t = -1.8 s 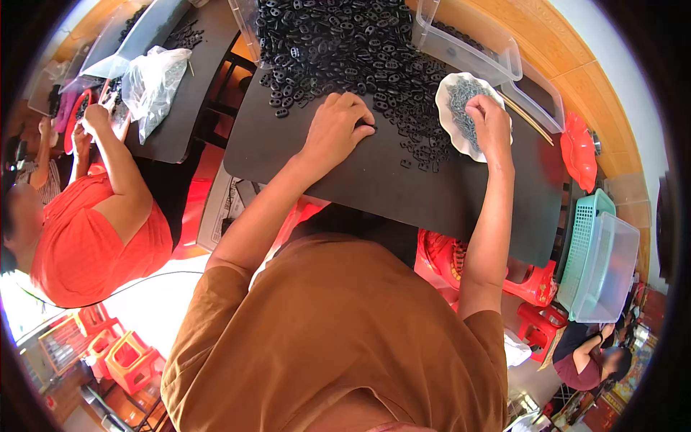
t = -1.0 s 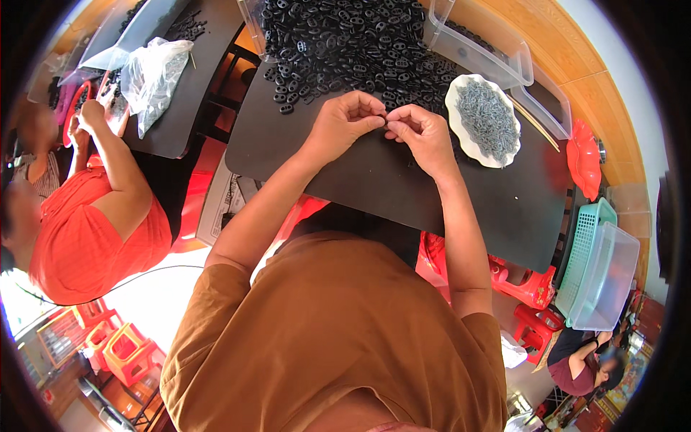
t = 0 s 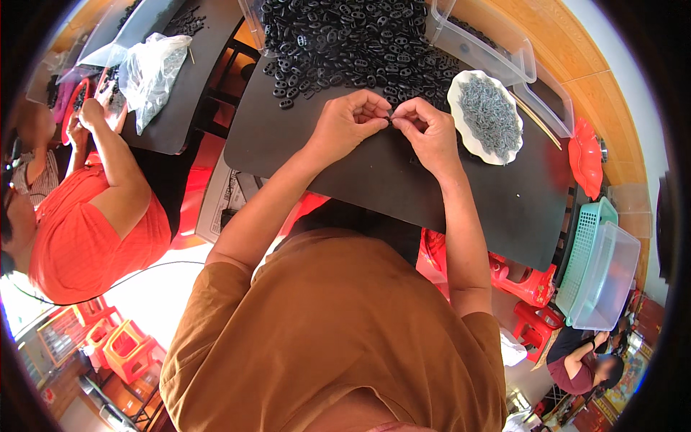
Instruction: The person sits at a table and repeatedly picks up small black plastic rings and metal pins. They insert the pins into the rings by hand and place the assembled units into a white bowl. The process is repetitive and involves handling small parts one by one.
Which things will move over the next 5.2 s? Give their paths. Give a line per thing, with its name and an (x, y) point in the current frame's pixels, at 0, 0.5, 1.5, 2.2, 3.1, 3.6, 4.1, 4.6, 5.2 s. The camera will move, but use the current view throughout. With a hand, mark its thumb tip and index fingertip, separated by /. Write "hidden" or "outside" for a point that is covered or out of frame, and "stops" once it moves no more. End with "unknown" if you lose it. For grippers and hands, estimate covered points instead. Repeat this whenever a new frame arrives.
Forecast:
small black plastic clip: (390, 118) (390, 117) (397, 119) (419, 111) (407, 112) (398, 114) (406, 111) (402, 112) (391, 116)
black oval plastic buckle: hidden hidden hidden hidden (387, 111) (391, 103) (363, 113) (360, 108) (386, 110)
left hand: (383, 122)/(386, 109) (383, 119)/(380, 113) (394, 116)/(392, 117) (384, 99)/(387, 92) (381, 116)/(383, 110) (381, 105)/(386, 95) (357, 105)/(371, 106) (358, 111)/(360, 99) (378, 110)/(380, 102)
right hand: (395, 120)/(398, 116) (392, 120)/(394, 109) (397, 123)/(403, 116) (419, 111)/(422, 103) (406, 118)/(407, 105) (399, 121)/(400, 107) (405, 116)/(408, 105) (400, 118)/(402, 107) (390, 124)/(394, 109)

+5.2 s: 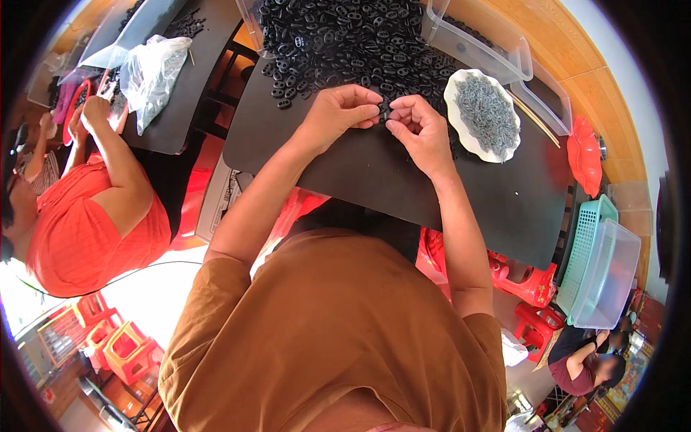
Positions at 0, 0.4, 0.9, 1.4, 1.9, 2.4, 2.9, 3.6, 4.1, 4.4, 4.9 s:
black oval plastic buckle: (383, 109) (385, 113) (381, 118) (378, 122) (377, 126) (376, 126) (376, 127) hidden hidden hidden hidden
left hand: (375, 109)/(378, 102) (376, 113)/(380, 106) (373, 120)/(376, 112) (366, 123)/(371, 117) (368, 125)/(368, 122) (367, 127)/(368, 124) (369, 126)/(370, 123) (370, 126)/(380, 113) (391, 131)/(399, 122) (392, 130)/(396, 121) (393, 125)/(396, 116)
right hand: (387, 123)/(391, 109) (387, 125)/(390, 110) (384, 127)/(387, 111) (381, 126)/(384, 117) (380, 128)/(383, 123) (381, 127)/(383, 126) (382, 127)/(385, 124) (482, 52)/(483, 42) (471, 111)/(474, 109) stops

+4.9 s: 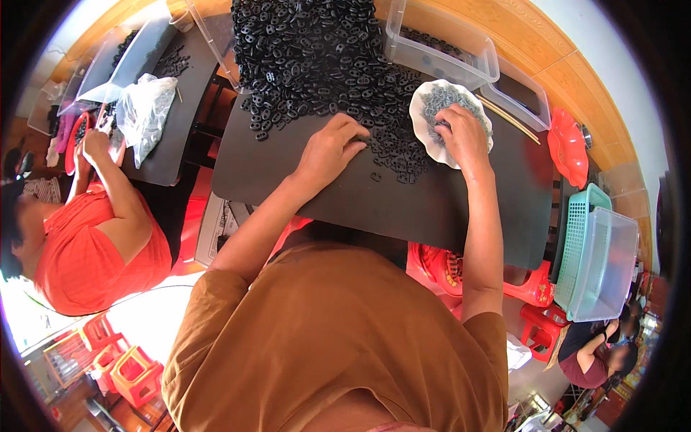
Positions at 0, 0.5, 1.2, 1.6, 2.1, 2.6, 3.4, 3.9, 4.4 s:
thin metal pin: hidden hidden hidden (409, 121) (362, 134) (362, 134) (364, 134) hidden hidden
right hand: (440, 126)/(444, 124) (447, 129)/(448, 126) (443, 125)/(446, 122) (416, 121)/(417, 120) (365, 135)/(366, 134) (365, 137)/(364, 134) (368, 137)/(368, 133) (363, 138)/(362, 135) (364, 140)/(363, 137)

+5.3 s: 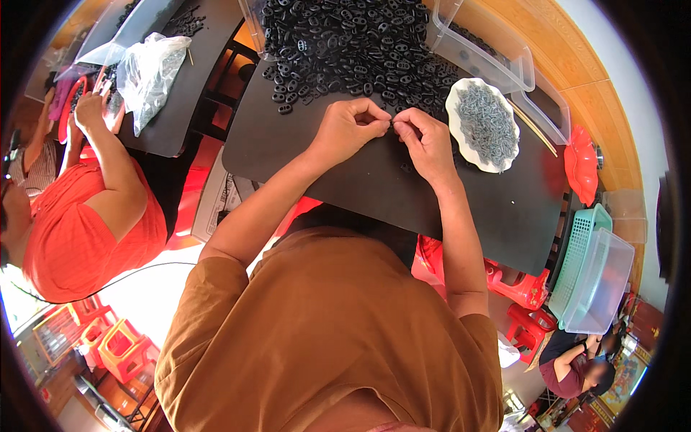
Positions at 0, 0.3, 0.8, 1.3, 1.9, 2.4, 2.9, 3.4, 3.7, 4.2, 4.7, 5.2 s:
small black plastic clip: (391, 122) (391, 126) (392, 123) (396, 118) (384, 131) (387, 126) (381, 128) (380, 128) (380, 128) (379, 129) hidden hidden
black oval plastic buckle: hidden hidden hidden hidden (304, 111) (334, 123) (358, 122) (375, 116) (378, 122) (378, 127) (378, 127) (379, 133)
left hand: (385, 124)/(384, 121) (384, 126)/(384, 124) (387, 125)/(386, 122) (389, 122)/(390, 115) (301, 119)/(301, 109) (335, 129)/(337, 118) (354, 122)/(355, 115) (365, 115)/(371, 108) (370, 120)/(374, 113) (369, 128)/(373, 119) (369, 129)/(374, 120) (370, 133)/(372, 128)
right hand: (397, 124)/(398, 125) (395, 126)/(400, 129) (396, 124)/(401, 123) (397, 123)/(398, 117) (386, 133)/(388, 129) (390, 129)/(392, 124) (384, 133)/(383, 128) (381, 134)/(382, 128) (382, 134)/(384, 129) (380, 133)/(386, 125) (379, 132)/(386, 125) (381, 138)/(387, 129)

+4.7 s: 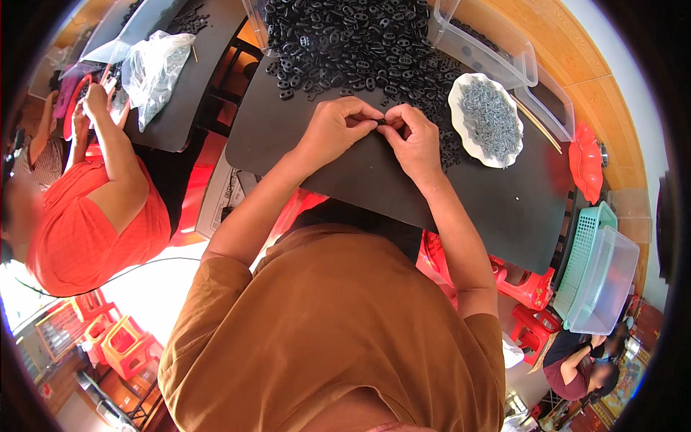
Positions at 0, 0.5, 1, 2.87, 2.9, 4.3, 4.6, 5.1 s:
left hand: (372, 124)/(377, 115) (374, 128)/(375, 123) (374, 132)/(376, 128) (373, 131)/(377, 127) (373, 131)/(378, 126) (393, 122)/(396, 115) (393, 125)/(394, 117) (381, 122)/(387, 116)
right hand: (382, 127)/(389, 120) (384, 133)/(390, 124) (386, 136)/(392, 132) (387, 132)/(392, 130) (387, 131)/(392, 129) (477, 107)/(478, 106) (481, 111)/(484, 109) (489, 116)/(487, 111)

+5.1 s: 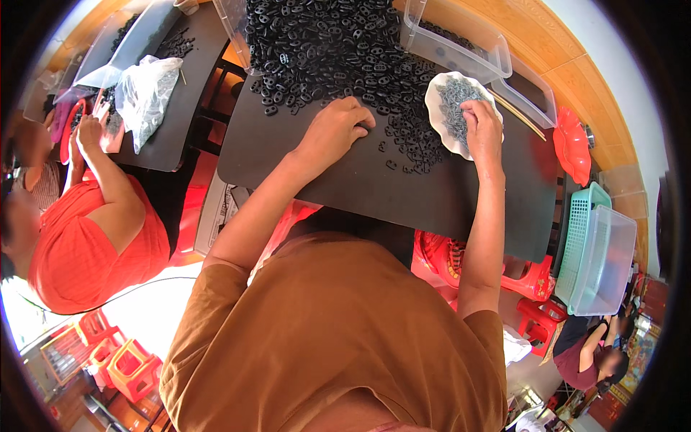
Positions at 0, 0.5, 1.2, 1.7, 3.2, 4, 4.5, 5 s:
small black plastic clip: (391, 164) (395, 168) (397, 150) (396, 112) stops
left hand: (363, 129)/(367, 122) (391, 173)/(396, 162) (391, 151)/(398, 148) (391, 111)/(394, 104) (389, 115)/(390, 102) (387, 115)/(388, 103) stops
right hand: (467, 112)/(465, 107) (454, 123)/(456, 117) (453, 115)/(456, 114) (463, 103)/(460, 98) (400, 111)/(401, 109) stops

